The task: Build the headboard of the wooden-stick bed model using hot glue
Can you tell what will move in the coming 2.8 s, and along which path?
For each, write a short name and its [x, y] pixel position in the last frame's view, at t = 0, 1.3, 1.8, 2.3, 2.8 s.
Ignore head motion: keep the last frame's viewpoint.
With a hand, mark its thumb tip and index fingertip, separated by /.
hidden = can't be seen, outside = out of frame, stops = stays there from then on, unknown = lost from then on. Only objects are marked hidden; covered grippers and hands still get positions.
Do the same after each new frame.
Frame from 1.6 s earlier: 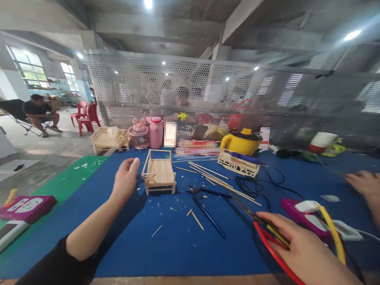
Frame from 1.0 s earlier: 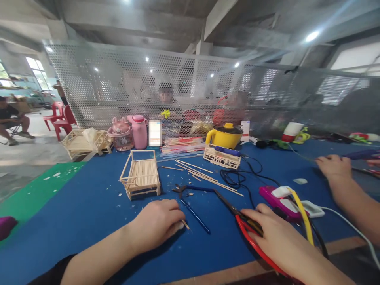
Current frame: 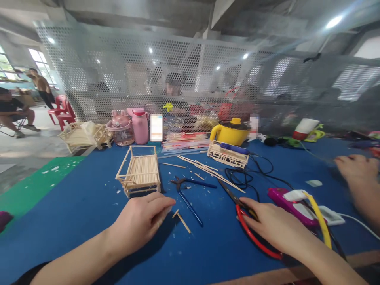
scissors with red and yellow handles: [245, 212] hidden [259, 262] stops
blue-handled cutting pliers: [188, 192] [188, 192] [188, 187] [190, 195] [218, 200]
short wooden stick: [184, 223] [185, 223] [169, 185] [169, 184] [173, 199]
left hand: [167, 207]/[176, 203] [180, 215]/[182, 218] [172, 185]/[171, 186] [173, 188]/[171, 192] [169, 203]/[167, 210]
right hand: [244, 213]/[239, 202] [184, 199]/[190, 178] [193, 193]/[195, 181] [193, 188]/[188, 193] [205, 187]/[209, 200]

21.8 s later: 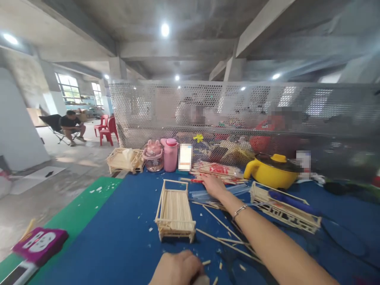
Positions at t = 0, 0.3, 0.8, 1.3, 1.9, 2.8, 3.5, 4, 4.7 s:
wooden-stick bed model: [175, 211] [175, 211] [175, 211] [175, 211] [175, 211] [175, 211] [166, 203] [145, 230] [194, 226]
thin wooden stick: hidden [209, 203] [217, 228] [220, 228] [221, 231] [210, 227] [193, 221] [212, 224] [241, 229]
left hand: [201, 280]/[202, 277] [167, 241]/[164, 211] [170, 234]/[163, 229] [173, 235]/[165, 233] [188, 241]/[189, 222] [190, 266]/[189, 242] [167, 230]/[161, 228] [126, 271]/[126, 258] [173, 226]/[174, 222]
right hand: [199, 183]/[199, 177] [212, 205]/[208, 205] [221, 245]/[213, 241] [227, 242]/[218, 233] [228, 250]/[222, 249] [211, 231]/[205, 227] [192, 232]/[195, 235] outside [251, 226]/[247, 230]

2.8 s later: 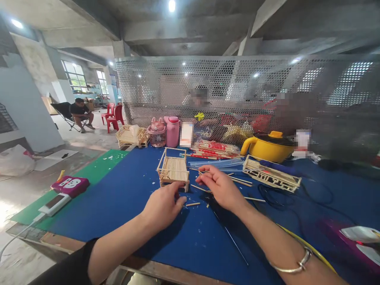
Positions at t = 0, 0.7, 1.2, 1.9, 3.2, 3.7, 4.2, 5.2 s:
wooden-stick bed model: [174, 169] [167, 164] [150, 179] [190, 178] [190, 200] [189, 201] [191, 201] [171, 179]
thin wooden stick: [201, 173] [188, 169] [203, 171] [226, 174] [168, 174] [166, 174] [167, 173] hidden
left hand: [183, 195]/[184, 184] [167, 176]/[162, 177] [137, 192]/[136, 190] [171, 169]/[173, 170] [171, 176]/[174, 176] [170, 177]/[174, 174] [170, 176]/[174, 175] [156, 168]/[156, 167]
right hand: [201, 174]/[198, 174] [186, 176]/[189, 179] [235, 266]/[225, 266] [234, 170]/[232, 176] [170, 169]/[171, 172] [171, 172]/[170, 175] [171, 172]/[169, 176] [259, 200]/[257, 203]

